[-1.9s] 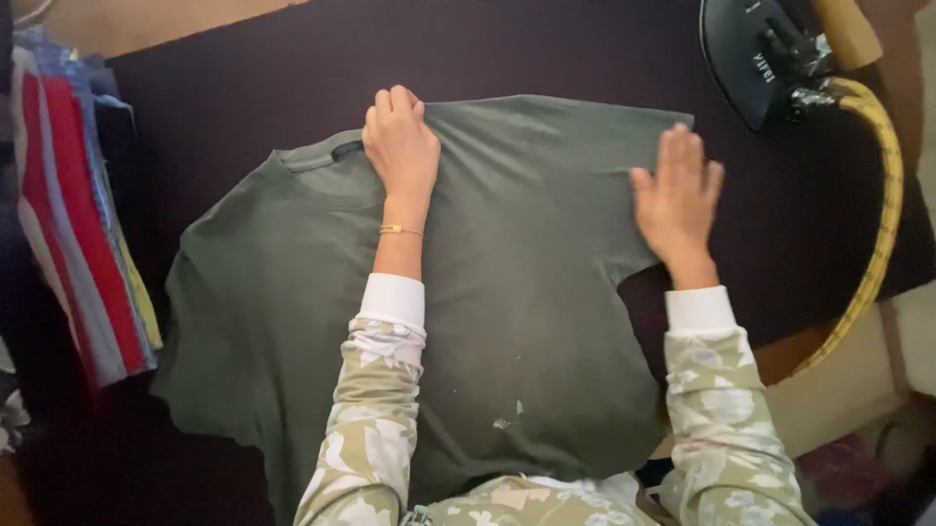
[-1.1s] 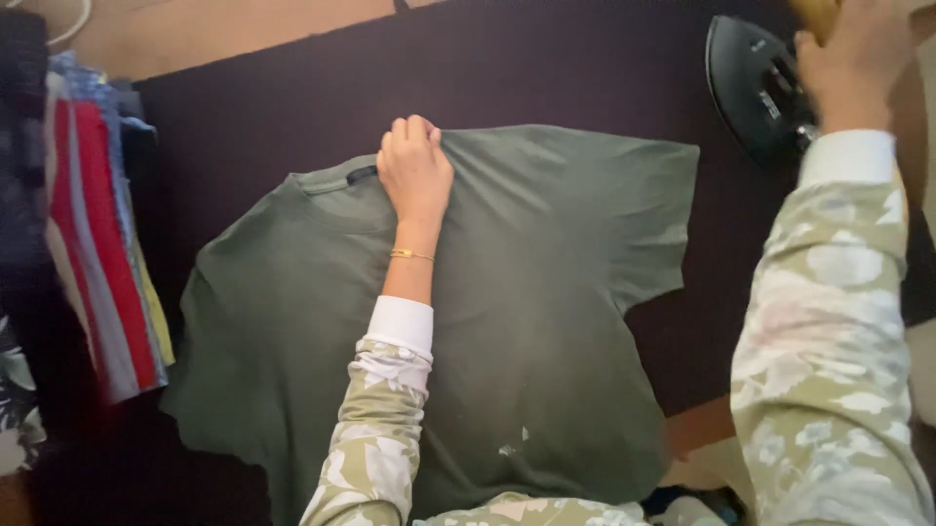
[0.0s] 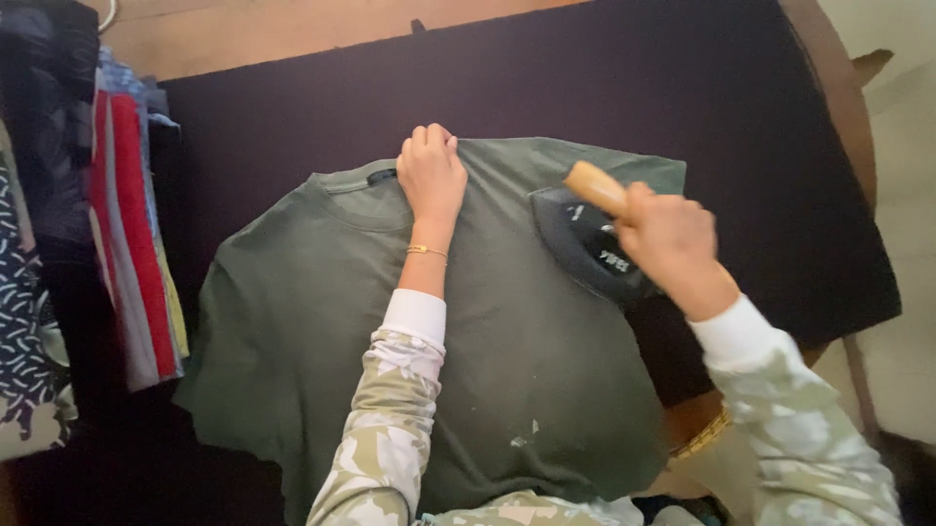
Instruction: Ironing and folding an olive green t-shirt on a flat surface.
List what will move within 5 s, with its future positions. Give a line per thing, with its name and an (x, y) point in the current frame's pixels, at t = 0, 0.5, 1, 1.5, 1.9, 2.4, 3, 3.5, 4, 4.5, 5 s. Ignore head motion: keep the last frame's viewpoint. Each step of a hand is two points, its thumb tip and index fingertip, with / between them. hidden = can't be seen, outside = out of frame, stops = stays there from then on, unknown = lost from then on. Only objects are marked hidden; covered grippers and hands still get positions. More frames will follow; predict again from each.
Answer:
olive green t-shirt: (456, 333) (455, 332) (457, 333) (458, 335) (452, 377) (513, 403) (471, 420) (548, 356) (536, 346) (551, 307) (586, 268)
black steam iron with wooden handle and yellow hose: (603, 237) (613, 159) (657, 240) (784, 207) (779, 210) (770, 208) stops
left hand: (451, 140)/(446, 146) (451, 140)/(448, 144) (450, 142)/(448, 149) (455, 147)/(454, 148) (640, 263)/(674, 263) (405, 334)/(396, 323) (326, 295)/(312, 295) (396, 195)/(390, 160) (408, 170)/(405, 168) (399, 139)/(399, 139) (407, 145)/(400, 135)
right hand: (624, 222)/(643, 214) (641, 132)/(653, 126) (689, 230)/(703, 223) (825, 187)/(845, 188) (821, 187)/(849, 180) (622, 254)/(632, 237) (601, 437)/(595, 393) (685, 296)/(710, 253) (554, 216)/(567, 213) (569, 120)/(576, 122) (453, 182)/(462, 152)

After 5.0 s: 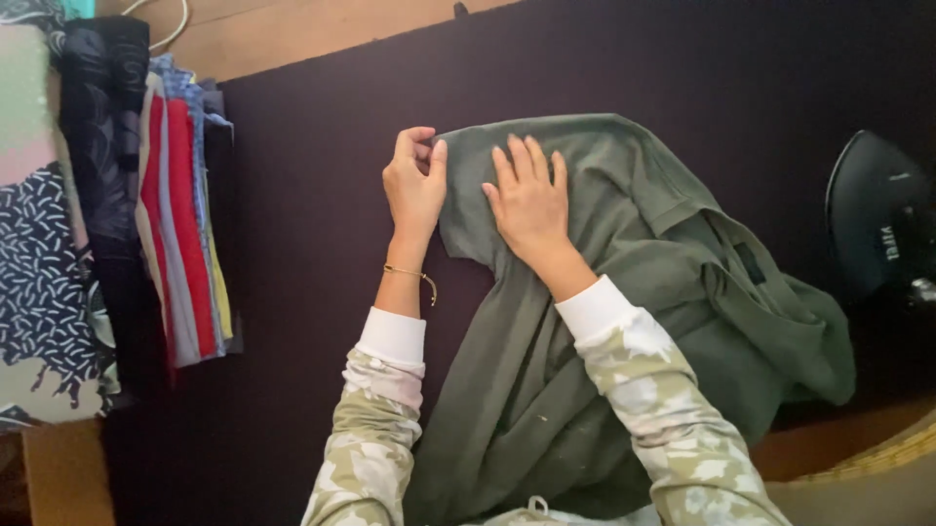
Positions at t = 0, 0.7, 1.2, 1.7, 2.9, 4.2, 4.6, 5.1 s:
olive green t-shirt: (629, 285) (633, 260) (593, 288) (601, 288) (609, 317) (618, 314) (595, 298) (584, 314)
black steam iron with wooden handle and yellow hose: (889, 219) (889, 219) (889, 219) (889, 219) (889, 219) (894, 220) (772, 165) (535, 201)
left hand: (439, 146)/(431, 136) (434, 153)/(436, 126) (439, 145)/(431, 113) (460, 151)/(445, 113) (425, 219)/(423, 225) (446, 123)/(441, 127) (435, 124)/(430, 129) (413, 135)/(417, 130)
right hand: (485, 185)/(497, 153) (492, 189)/(499, 149) (638, 146)/(648, 135) (681, 134)/(689, 123) (547, 174)/(563, 117) outside (817, 144)/(838, 149) (561, 179)/(583, 179)

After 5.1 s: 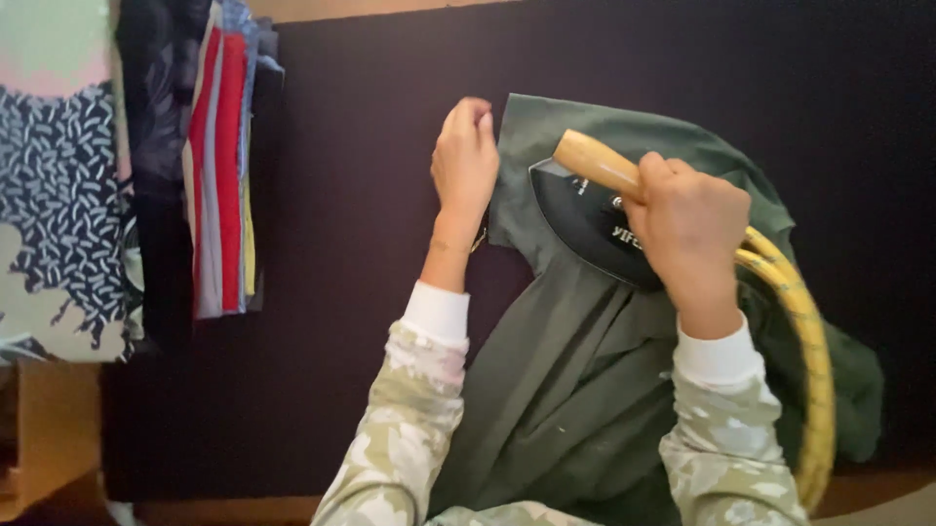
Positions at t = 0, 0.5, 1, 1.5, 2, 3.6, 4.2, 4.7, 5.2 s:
olive green t-shirt: (629, 336) (606, 339) (615, 354) (609, 349) (636, 325) (459, 466) (470, 478) (540, 454) (535, 349)
black steam iron with wooden handle and yellow hose: (603, 212) (575, 114) (551, 225) (548, 120) (749, 71) (933, 280) stops
left hand: (483, 119)/(487, 114) (505, 237)/(486, 235) (495, 237)/(485, 235) (492, 234)/(481, 244) (495, 232)/(484, 245) outside (495, 419)/(500, 403) (272, 443)/(278, 410) (376, 316)/(313, 282)
right hand: (632, 192)/(660, 198) (601, 70)/(615, 60) (584, 211)/(597, 207) (569, 80)/(579, 74) (792, 7)/(820, 1) (661, 457)/(672, 414) (659, 475)/(684, 428) unknown

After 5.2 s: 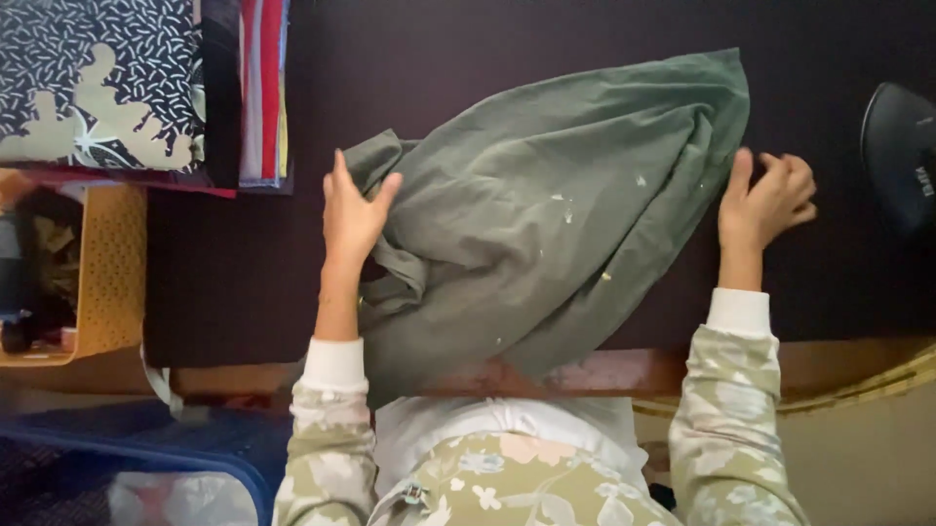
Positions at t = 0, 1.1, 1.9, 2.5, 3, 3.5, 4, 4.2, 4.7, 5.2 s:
olive green t-shirt: (534, 226) (549, 139) (538, 200) (540, 139) (561, 128) (580, 179) (574, 191) (573, 193) (592, 191) (576, 179)
left hand: (393, 176)/(338, 153) outside (369, 72)/(360, 71) outside (339, 232)/(335, 225) (347, 287)/(349, 296) (332, 314)/(336, 315) (363, 342)/(358, 355) (326, 289)/(327, 276) (334, 144)/(333, 135)

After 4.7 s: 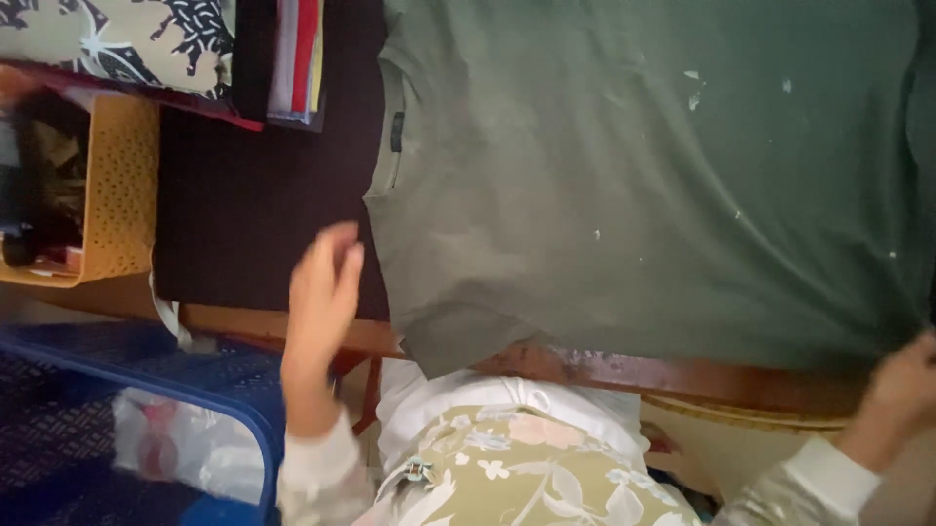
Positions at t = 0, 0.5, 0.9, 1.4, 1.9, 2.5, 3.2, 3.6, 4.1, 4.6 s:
olive green t-shirt: (643, 168) (637, 157) (640, 148) (633, 147) (621, 115) (641, 130) stops
left hand: (354, 248)/(356, 232) (373, 78)/(374, 67) outside outside outside (480, 80)/(464, 27) (423, 122)/(400, 78) (425, 123)/(400, 84) (419, 121)/(397, 85) (414, 113)/(394, 73)
right hand: (926, 327)/outside (824, 75)/(858, 41) outside outside outside (892, 16)/outside (929, 323)/outside (863, 163)/(904, 140) unknown

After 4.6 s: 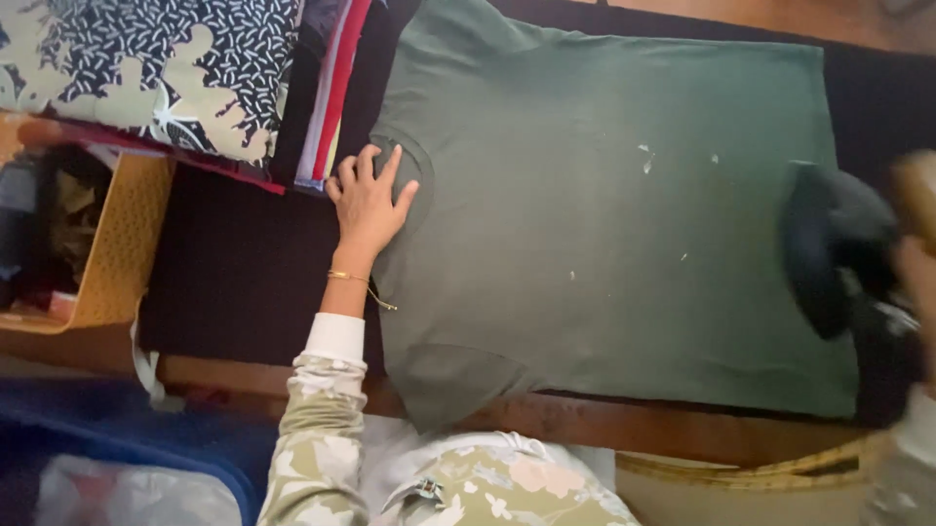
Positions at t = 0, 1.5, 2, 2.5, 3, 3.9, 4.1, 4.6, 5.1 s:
black steam iron with wooden handle and yellow hose: (856, 248) (519, 130) (646, 78) (656, 248) (780, 93) (777, 338) (796, 331) (544, 274) (483, 283)
left hand: (412, 186)/(397, 152) (403, 169)/(393, 139) (404, 167)/(398, 139) (405, 167)/(398, 138) (406, 167)/(402, 139) (399, 175)/(395, 147) (362, 220)/(362, 204) (372, 242)/(356, 253) (369, 237)/(354, 249)
right hand: (873, 220)/(897, 188) (543, 102)/(551, 97) (667, 59)/(691, 45) (696, 234)/(712, 237) (793, 80)/(808, 80) (816, 335)/(832, 338) (834, 334)/(848, 335) (570, 273)/(584, 268) (485, 284)/(486, 273)

